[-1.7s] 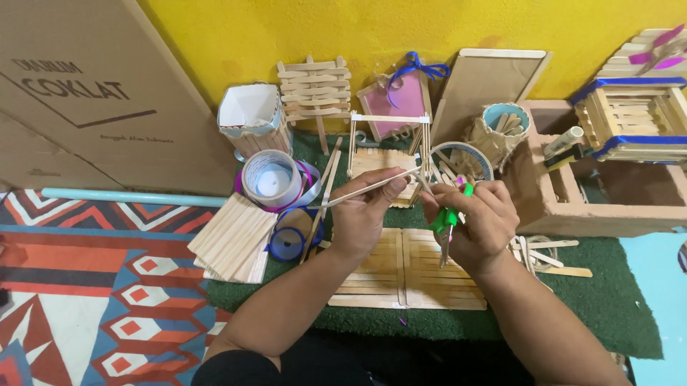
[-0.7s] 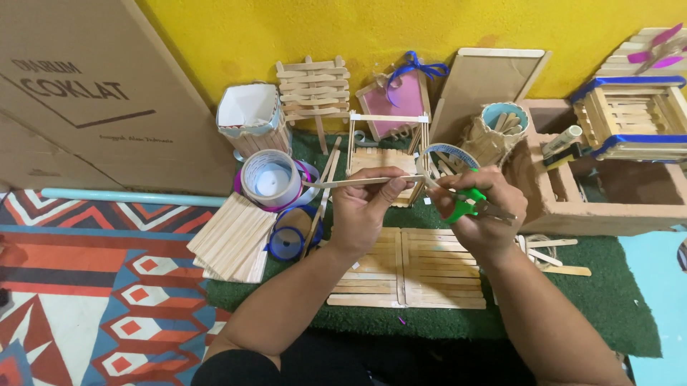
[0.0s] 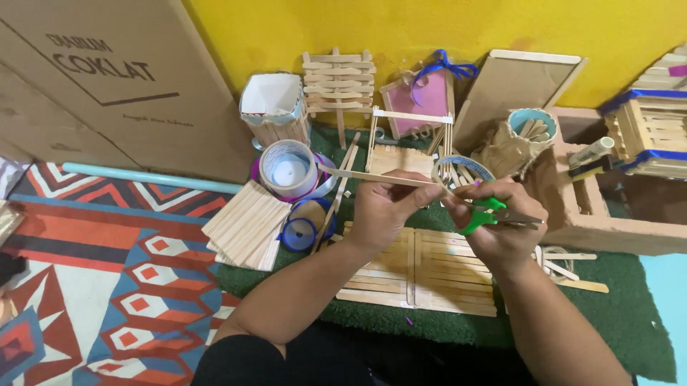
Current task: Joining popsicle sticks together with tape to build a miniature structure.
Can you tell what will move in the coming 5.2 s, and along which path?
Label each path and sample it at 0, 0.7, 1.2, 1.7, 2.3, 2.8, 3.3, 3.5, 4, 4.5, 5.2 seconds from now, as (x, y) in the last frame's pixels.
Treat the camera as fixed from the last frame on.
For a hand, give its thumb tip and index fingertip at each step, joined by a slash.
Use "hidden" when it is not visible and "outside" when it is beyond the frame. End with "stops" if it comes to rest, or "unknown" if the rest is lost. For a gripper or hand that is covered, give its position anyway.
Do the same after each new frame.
popsicle stick with taped ends: (386, 179) (385, 182) (386, 185) (396, 194) stops
green-handled scissors: (496, 216) (523, 219) (526, 210) (555, 204) (620, 255) (462, 265) (463, 247) (463, 246) (461, 245) stops
roll of white tape: (464, 177) (482, 182) (477, 185) (475, 208) (484, 213) (484, 210) stops
left hand: (438, 192)/(434, 184) (428, 195)/(431, 199) (428, 194)/(432, 198) (439, 210)/(439, 210) (440, 212)/(443, 209) (441, 202)/(442, 207) stops
right hand: (448, 201)/(473, 199) (466, 200)/(489, 195) (469, 199)/(491, 192) (488, 220)/(508, 203) (547, 247)/(598, 221) (452, 305)/(429, 277) (451, 282)/(430, 255) (450, 280)/(432, 255) (446, 279)/(435, 254) (442, 277)/(434, 255) (440, 276)/(434, 255)

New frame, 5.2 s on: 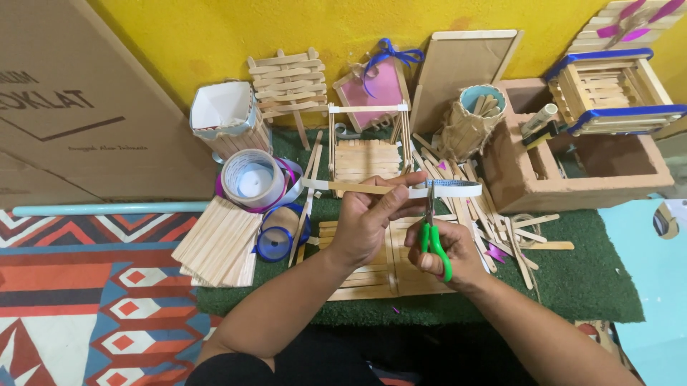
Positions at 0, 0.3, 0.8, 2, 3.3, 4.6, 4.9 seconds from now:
popsicle stick with taped ends: (363, 189) (362, 188) (359, 187) (348, 187) (352, 188) (357, 183) (364, 187)
green-handled scissors: (429, 226) (430, 228) (443, 241) (442, 198) hidden (431, 173) (431, 173)
roll of white tape: (449, 189) (449, 188) (442, 182) (435, 181) (436, 187) (461, 169) (428, 190)
right hand: (417, 262)/(409, 241) (412, 260)/(410, 243) (467, 287)/(403, 248) (449, 200)/(449, 199) (447, 181)/(446, 180) (471, 190)/(463, 177) (430, 198)/(420, 182)

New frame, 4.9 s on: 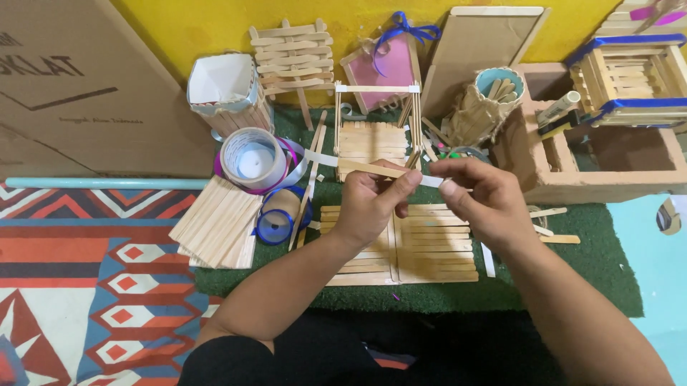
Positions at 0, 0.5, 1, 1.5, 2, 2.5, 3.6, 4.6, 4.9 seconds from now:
popsicle stick with taped ends: (376, 169) (385, 156) (388, 131) (380, 134) (378, 137) (376, 140) stops
left hand: (416, 175)/(415, 180) (422, 175)/(419, 170) (280, 113)/(289, 110) (307, 133)/(321, 127) (320, 135)/(327, 141) (323, 137)/(325, 145) stops
right hand: (444, 184)/(435, 167) (443, 162)/(440, 164) (449, 130)/(442, 136) (441, 129)/(429, 133) (436, 133)/(429, 138) (429, 132)/(430, 142) (425, 131)/(426, 139) (423, 134)/(428, 141) (420, 136)/(429, 144)

